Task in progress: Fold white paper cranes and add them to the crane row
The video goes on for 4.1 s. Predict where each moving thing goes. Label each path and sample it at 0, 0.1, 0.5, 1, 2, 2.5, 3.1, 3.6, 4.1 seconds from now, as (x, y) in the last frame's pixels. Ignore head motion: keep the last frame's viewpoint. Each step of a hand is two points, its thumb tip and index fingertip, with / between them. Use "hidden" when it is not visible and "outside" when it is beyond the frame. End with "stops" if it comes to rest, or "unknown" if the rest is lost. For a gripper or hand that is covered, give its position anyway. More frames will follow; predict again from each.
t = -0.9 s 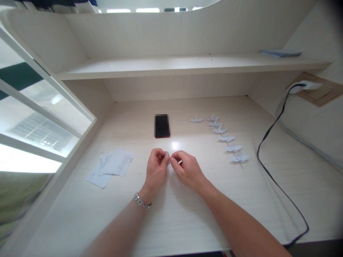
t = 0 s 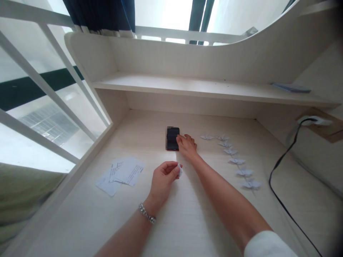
white paper crane: (179, 171) (179, 170) (187, 175) (190, 177) (187, 176) (188, 172) (187, 173) (186, 178) (187, 180)
left hand: (180, 168)/(179, 165) (179, 168)/(179, 164) (186, 174)/(187, 169) (189, 176)/(186, 175) (187, 172)/(187, 175) (187, 173)/(184, 169) (185, 175)/(185, 173) (186, 175)/(185, 178) (187, 175)/(186, 183)
right hand: (179, 138)/(177, 136) (183, 140)/(179, 141) (190, 171)/(187, 169) (194, 174)/(191, 177) (192, 172)/(189, 174) (193, 171)/(191, 167) (190, 175)/(188, 179) (190, 176)/(190, 184) (189, 175)/(191, 184)

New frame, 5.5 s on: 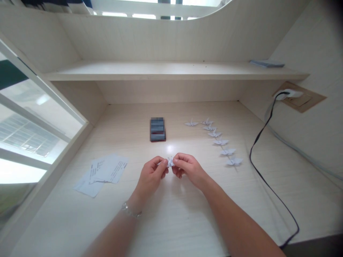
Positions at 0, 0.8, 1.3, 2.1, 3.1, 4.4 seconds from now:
white paper crane: (170, 163) (170, 165) (170, 160) (169, 160) (172, 158) (178, 154)
left hand: (168, 162)/(168, 170) (170, 163)/(168, 172) (166, 160)/(167, 168) (164, 159)/(164, 167) (168, 162)/(168, 167) (156, 157)/(160, 169)
right hand: (173, 162)/(175, 167) (172, 163)/(174, 170) (175, 158)/(174, 165) (177, 156)/(179, 164) (177, 154)/(179, 160) (182, 151)/(184, 156)

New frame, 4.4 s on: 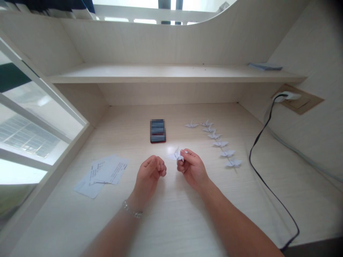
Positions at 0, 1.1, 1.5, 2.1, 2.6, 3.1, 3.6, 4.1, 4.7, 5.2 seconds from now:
white paper crane: (178, 155) (173, 155) (171, 156) (190, 142) (193, 131) stops
left hand: (156, 158)/(159, 170) (165, 160)/(164, 164) (165, 161)/(166, 164) (168, 162)/(169, 164) (171, 164)/(171, 169) (172, 164)/(172, 169) (172, 166)/(172, 168) (151, 174)/(153, 171) (108, 174)/(99, 172) (103, 171)/(102, 172)
right hand: (181, 152)/(183, 158) (185, 147)/(183, 155) (175, 158)/(174, 160) (193, 143)/(192, 144) (198, 133)/(196, 134) (197, 132)/(196, 133) (197, 136)/(197, 136) (180, 170)/(179, 171) stops

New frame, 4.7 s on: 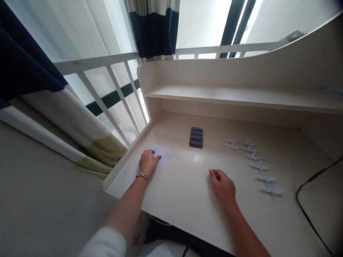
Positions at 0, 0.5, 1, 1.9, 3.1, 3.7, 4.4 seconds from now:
white paper square with printed text: (161, 154) (162, 155) (161, 154) (204, 171) (205, 175) stops
left hand: (160, 156)/(154, 153) (158, 153)/(156, 154) (155, 153)/(155, 157) (190, 173)/(194, 165) (200, 173)/(198, 173) (199, 173)/(195, 168) (198, 172)/(195, 168)

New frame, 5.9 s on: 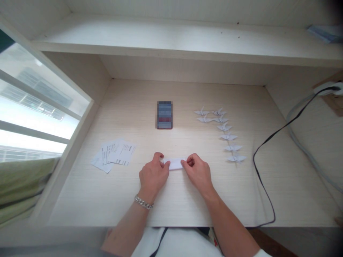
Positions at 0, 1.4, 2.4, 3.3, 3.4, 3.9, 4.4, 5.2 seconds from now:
left hand: (168, 162)/(163, 158) (168, 162)/(162, 159) (172, 163)/(169, 161) (167, 167)/(171, 161) (167, 167)/(171, 160) (175, 170)/(173, 161) (175, 170)/(173, 164) (178, 167)/(175, 165)
right hand: (185, 161)/(187, 164) (185, 161)/(187, 164) (180, 166)/(176, 165) (174, 184)/(174, 168) (178, 185)/(179, 169) (184, 184)/(185, 169) (192, 174)/(185, 167) (195, 164)/(192, 159)

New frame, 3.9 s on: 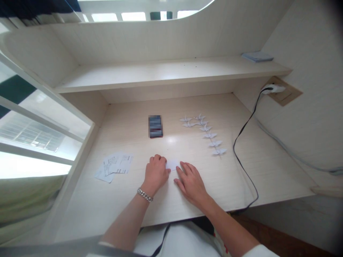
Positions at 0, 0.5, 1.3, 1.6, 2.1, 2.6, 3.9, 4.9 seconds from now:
left hand: (169, 170)/(167, 163) (169, 170)/(166, 165) (170, 165)/(168, 165) (172, 168)/(170, 165) (169, 163)/(169, 162) (168, 161)/(168, 162) (167, 162)/(167, 162) (168, 164)/(168, 164)
right hand: (177, 180)/(177, 168) (183, 170)/(177, 165) (183, 160)/(182, 157) (176, 161)/(175, 163) (172, 159)/(171, 160) (171, 159)/(170, 159) (169, 165)/(171, 168) (171, 163)/(172, 166)

